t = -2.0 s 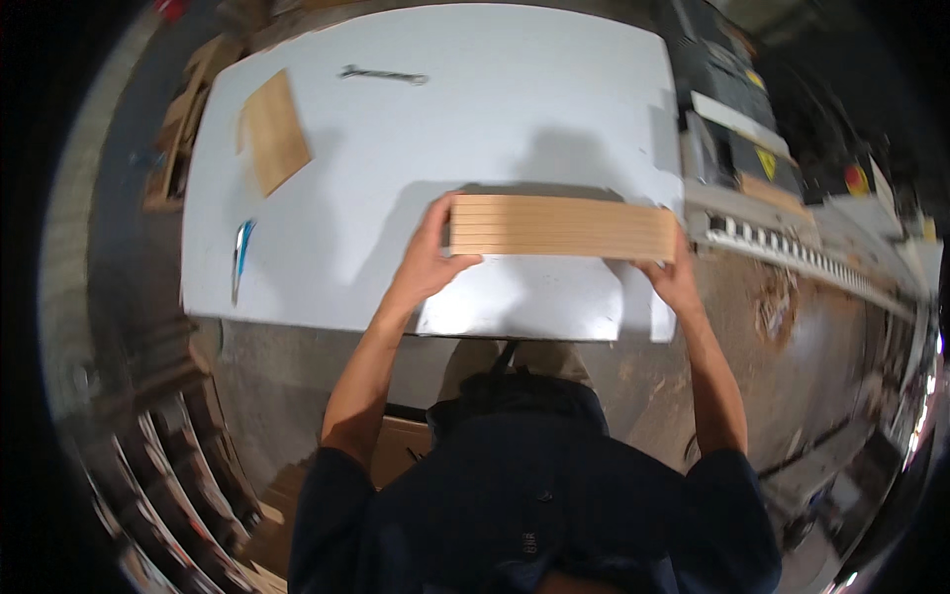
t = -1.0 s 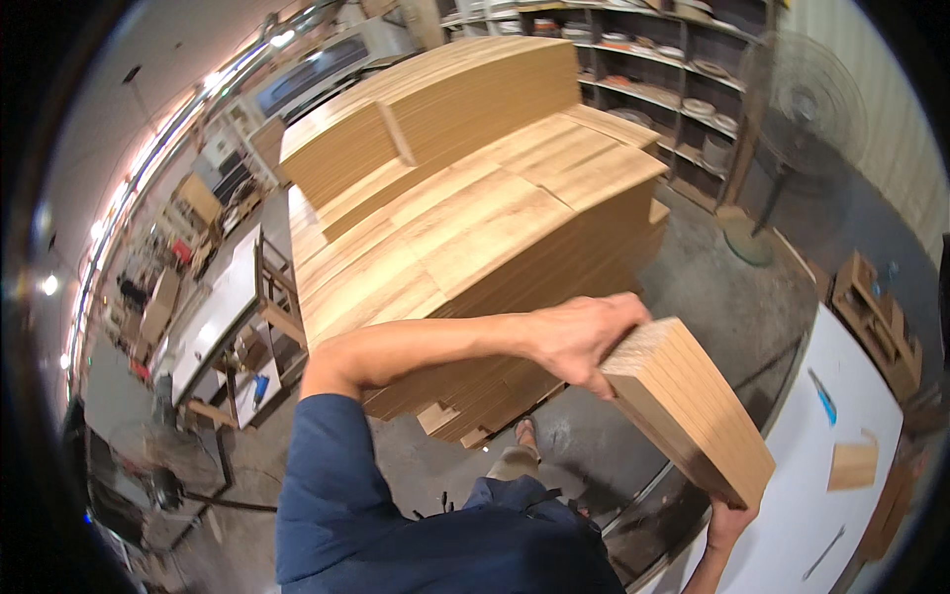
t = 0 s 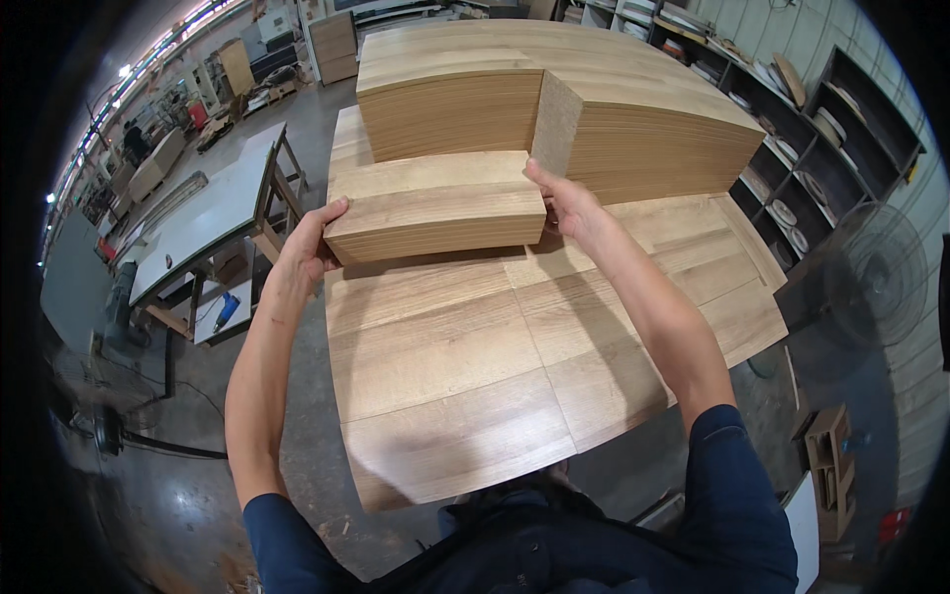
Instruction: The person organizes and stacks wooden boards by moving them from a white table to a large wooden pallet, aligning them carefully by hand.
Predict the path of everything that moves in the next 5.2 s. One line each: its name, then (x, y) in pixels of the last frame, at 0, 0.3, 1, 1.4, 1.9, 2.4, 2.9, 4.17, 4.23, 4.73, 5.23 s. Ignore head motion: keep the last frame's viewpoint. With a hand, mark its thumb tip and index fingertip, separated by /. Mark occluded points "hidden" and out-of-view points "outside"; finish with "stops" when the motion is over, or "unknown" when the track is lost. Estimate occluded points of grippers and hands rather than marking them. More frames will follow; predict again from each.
stack of wooden boards: (433, 205) (441, 200) (464, 186) (465, 177) (468, 177) (468, 179) (459, 179) (514, 177) (514, 177) hidden hidden
left hand: (345, 198)/(353, 213) (356, 188)/(360, 204) (397, 231)/(387, 220) (399, 225)/(388, 216) (401, 205)/(388, 195) (346, 175)/(368, 180) (328, 158)/(362, 157) unknown
right hand: (524, 168)/(525, 184) (549, 185)/(538, 189) (552, 210)/(566, 216) (550, 195)/(570, 204) (556, 183)/(569, 199) (565, 178)/(572, 196) (560, 175)/(566, 193) (498, 307)/(491, 246) (541, 350)/(525, 273) outside/(675, 588) outside

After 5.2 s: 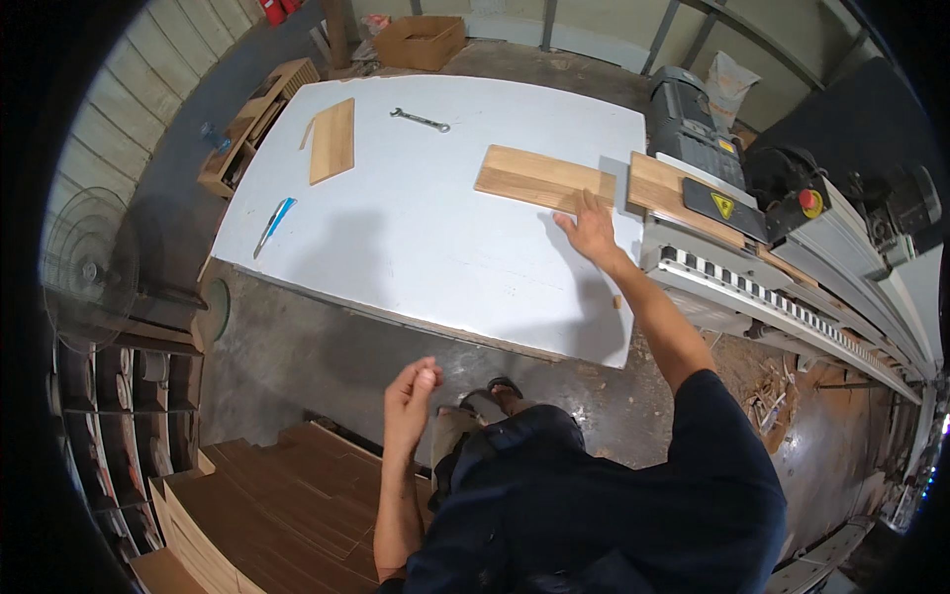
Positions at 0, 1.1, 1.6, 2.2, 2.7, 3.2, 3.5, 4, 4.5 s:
light wooden board: (545, 178) (500, 254) (499, 257) hidden hidden hidden hidden hidden hidden
light wooden board: (675, 198) (675, 198) (543, 178) (504, 236) (502, 237) hidden hidden hidden hidden
light wooden board: hidden (675, 196) (675, 196) (675, 196) (661, 199) (528, 228) (509, 242) (500, 242) (492, 247)
left hand: (425, 370)/(433, 361) (477, 271)/(463, 231) (501, 208)/(483, 183) (450, 288)/(435, 262) (519, 261)/(520, 242) (470, 253)/(467, 228) (446, 268)/(437, 237) (446, 286)/(428, 242) (442, 290)/(424, 243)
right hand: (559, 214)/(579, 191) (579, 242)/(610, 232) (596, 220)/(606, 219) (587, 261)/(592, 260) (625, 223)/(621, 228) (590, 256)/(581, 258) (583, 279)/(597, 267) (565, 297)/(585, 269) (553, 297)/(574, 279)

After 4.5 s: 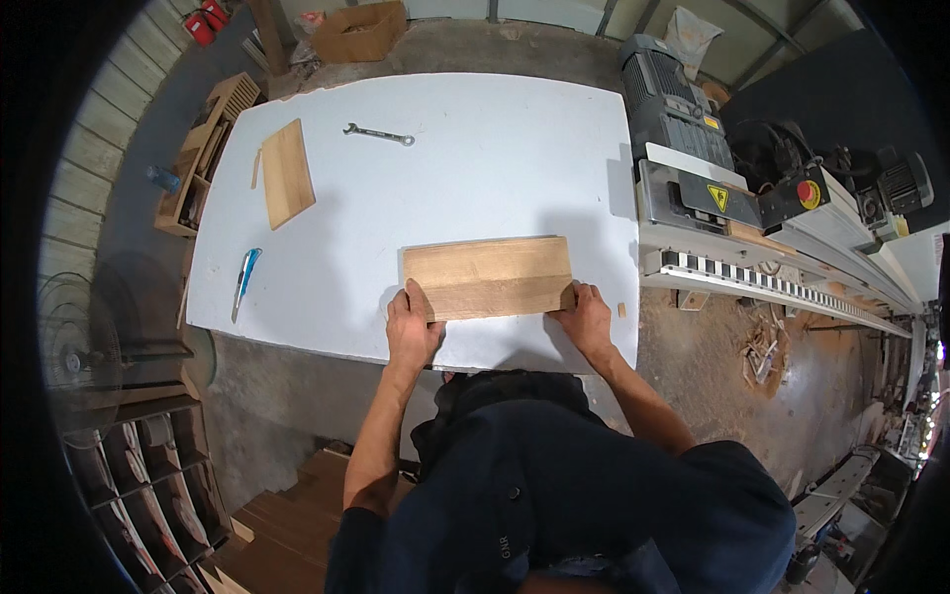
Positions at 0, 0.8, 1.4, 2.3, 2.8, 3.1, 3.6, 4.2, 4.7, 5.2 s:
light wooden board: hidden (675, 196) (674, 194) (493, 281) stops
left hand: (439, 324)/(411, 279) (436, 325)/(415, 279) (450, 305)/(426, 267) (433, 291)/(435, 278) (410, 308)/(388, 293) (406, 300)/(383, 283) (454, 293)/(436, 248) (667, 402)/(680, 373) (668, 420)/(685, 398) (542, 331)/(549, 312)
right hand: (554, 312)/(573, 290) (561, 310)/(576, 299) (645, 198)/(628, 201) (634, 448)/(595, 414) unknown

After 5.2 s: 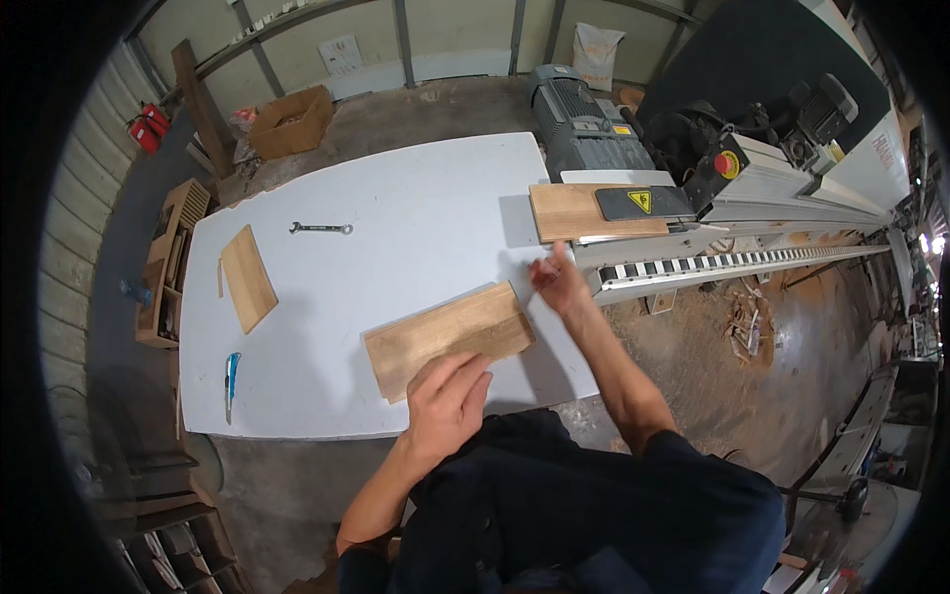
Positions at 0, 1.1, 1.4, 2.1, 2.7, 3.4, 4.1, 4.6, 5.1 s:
light wooden board: (591, 212) (447, 341) (447, 338) hidden hidden hidden hidden hidden hidden
stack of wooden boards: hidden (451, 344) (449, 341) (444, 334) (450, 337) (459, 341) outside outside hidden
left hand: (488, 376)/(489, 358) (383, 364)/(373, 351) (396, 351)/(393, 359) (401, 379)/(378, 361) (407, 381)/(361, 355) (422, 394)/(381, 368) outside unknown
right hand: (559, 242)/(554, 264) (546, 322)/(549, 326) (508, 307)/(519, 316) (513, 322)/(519, 288) (514, 334)/(516, 294) (538, 316)/(527, 288) (357, 482)/(324, 470) unknown

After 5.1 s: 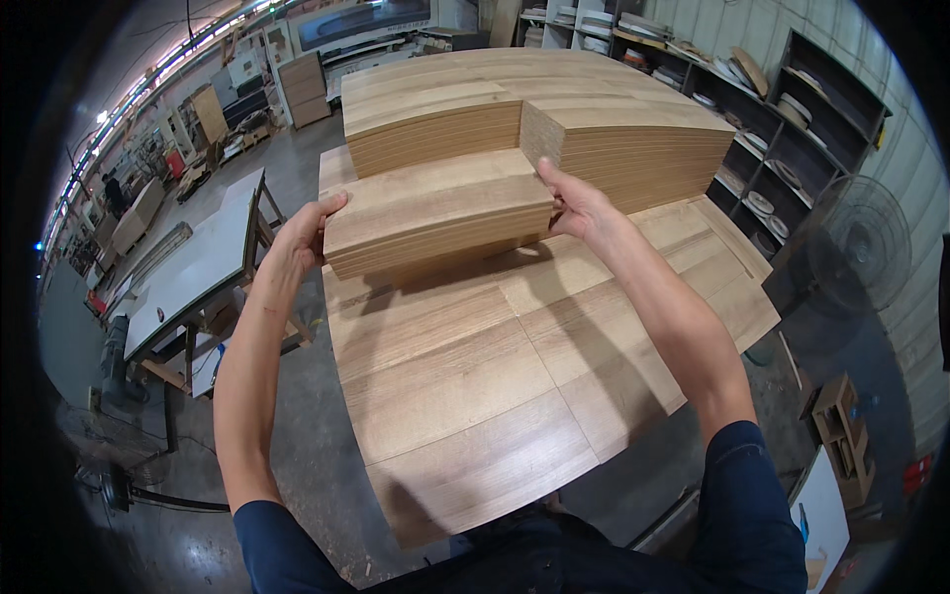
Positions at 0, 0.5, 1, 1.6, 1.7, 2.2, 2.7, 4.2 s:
stack of wooden boards: (438, 212) (453, 193) (461, 182) (463, 175) (459, 172) (459, 173) stops
left hand: (343, 192)/(350, 215) (358, 243)/(353, 226) (387, 239)/(372, 227) (385, 217)/(372, 215) (382, 217)/(372, 218) (329, 186)/(364, 183) (325, 163)/(348, 158) (336, 144)/(373, 136)
right hand: (538, 160)/(527, 178) (541, 213)/(551, 198) (546, 197)/(566, 204) (549, 178)/(566, 192) (549, 177)/(566, 194) (555, 170)/(565, 192) (564, 174)/(569, 195) (556, 205)/(563, 220)

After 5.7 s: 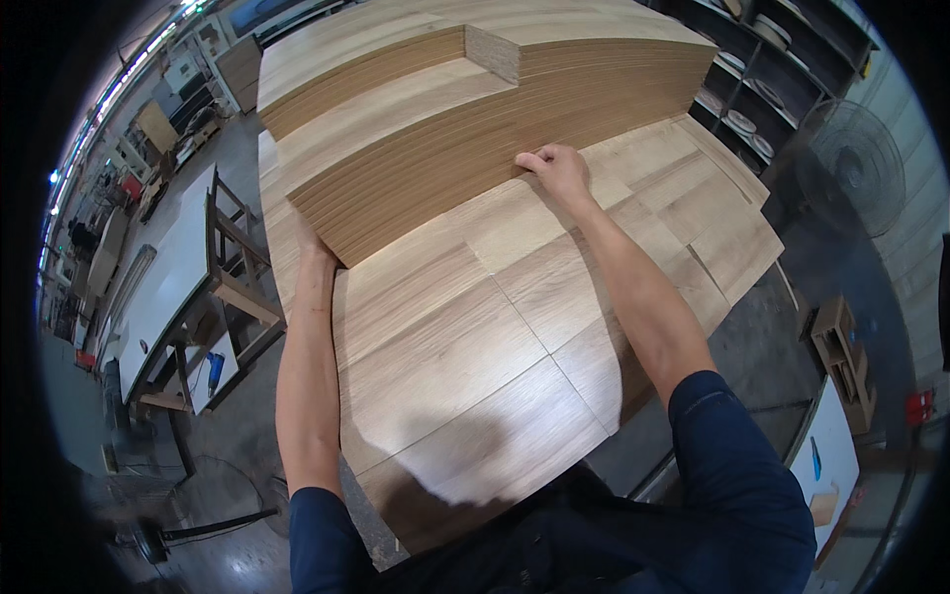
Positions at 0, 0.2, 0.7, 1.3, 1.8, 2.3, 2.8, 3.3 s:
right hand: (517, 159)/(535, 170) (520, 176)/(531, 166) (626, 294)/(626, 253) (661, 334)/(665, 302) (627, 341)/(645, 309) (603, 580)/(606, 486) (678, 579)/(693, 552) (701, 587)/(709, 568)

